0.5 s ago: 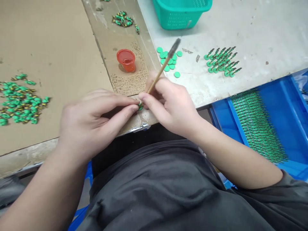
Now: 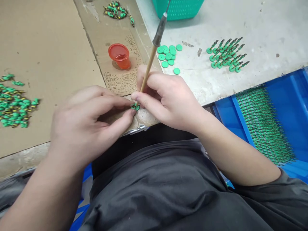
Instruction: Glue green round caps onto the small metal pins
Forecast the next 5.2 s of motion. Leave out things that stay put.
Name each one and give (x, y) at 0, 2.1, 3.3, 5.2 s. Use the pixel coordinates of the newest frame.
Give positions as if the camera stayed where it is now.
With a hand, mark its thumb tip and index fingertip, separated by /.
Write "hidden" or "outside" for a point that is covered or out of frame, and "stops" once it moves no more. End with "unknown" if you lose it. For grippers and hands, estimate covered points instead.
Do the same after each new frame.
wooden-handled glue brush: (154, 50) (191, 117) hidden outside
green round cap: (136, 107) (171, 89) hidden hidden
small green and gold pin: (134, 106) (167, 82) hidden hidden
left hand: (132, 109)/(132, 107) (185, 72)/(171, 78) (165, 81)/(163, 91) (132, 132)/(135, 120)
right hand: (127, 94)/(140, 103) (177, 124)/(176, 130) unknown

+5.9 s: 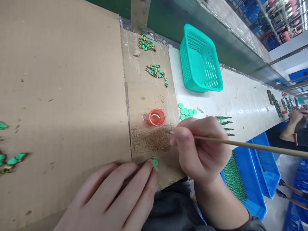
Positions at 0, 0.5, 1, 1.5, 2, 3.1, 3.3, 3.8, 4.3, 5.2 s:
wooden-handled glue brush: (241, 144) (227, 150) (231, 213) (220, 203) hidden (213, 105) (246, 142) (218, 136) (225, 199) (219, 192)
left hand: (147, 197)/(155, 178) (144, 193)/(156, 179) (144, 205)/(158, 179) (146, 206)/(159, 182) (145, 201)/(159, 179) (147, 194)/(156, 176) (146, 194)/(155, 176) (146, 193)/(157, 176) (148, 204)/(159, 179) (148, 197)/(158, 177)
right hand: (172, 128)/(178, 142) (168, 134)/(173, 148) (180, 176)/(176, 181) (168, 177)/(172, 191) unknown

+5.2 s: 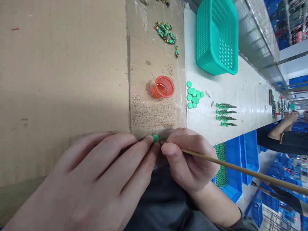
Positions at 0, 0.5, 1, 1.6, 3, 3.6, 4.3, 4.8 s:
wooden-handled glue brush: (236, 167) (236, 162) (259, 126) (235, 59) (252, 101) (248, 162) (242, 172) (231, 153)
right hand: (166, 146)/(169, 159) (165, 144)/(172, 154) (196, 111)/(191, 127) (166, 59)/(172, 93) (182, 91)/(183, 112) (174, 143)/(176, 157) (161, 147)/(171, 158) (190, 141)/(188, 146)

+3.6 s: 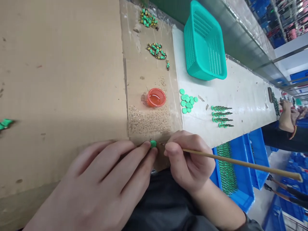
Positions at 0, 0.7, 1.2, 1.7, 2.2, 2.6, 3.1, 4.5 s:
wooden-handled glue brush: (230, 160) (224, 169) (221, 154) (220, 161) (238, 178) (236, 228) outside (197, 122)
green round cap: (153, 144) hidden hidden (146, 148) (146, 148) (146, 148) (146, 148) (149, 144)
small green and gold pin: hidden hidden hidden hidden hidden hidden (140, 209) (153, 144)
right hand: (167, 147)/(169, 160) (155, 152)/(165, 161) (184, 144)/(182, 149) (187, 150)/(181, 152) (201, 153)/(191, 156) unknown

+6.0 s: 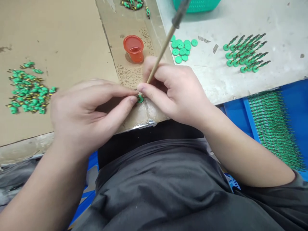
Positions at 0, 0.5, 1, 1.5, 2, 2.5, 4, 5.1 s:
wooden-handled glue brush: (165, 45) (150, 48) (176, 58) (199, 66) (198, 71) (197, 70) (301, 103) outside
green round cap: (140, 99) (141, 100) (141, 100) (135, 103) (130, 110) (136, 110) hidden hidden
small green and gold pin: (138, 97) (138, 99) (138, 98) (129, 94) (118, 93) (131, 97) hidden hidden
left hand: (135, 97)/(138, 96) (136, 101)/(134, 101) (134, 99)/(135, 99) (132, 87)/(131, 93) unknown

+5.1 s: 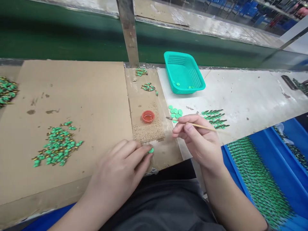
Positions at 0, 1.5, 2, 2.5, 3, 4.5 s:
wooden-handled glue brush: (192, 124) (167, 103) (185, 154) (181, 152) (181, 143) (182, 153)
left hand: (149, 155)/(151, 151) (143, 173)/(152, 163) (141, 176)/(153, 160) (141, 177)/(154, 162) unknown
right hand: (185, 121)/(181, 122) (142, 109)/(147, 119) (155, 147)/(153, 150) (153, 148)/(153, 154) (160, 140)/(157, 143) (153, 148)/(153, 152)

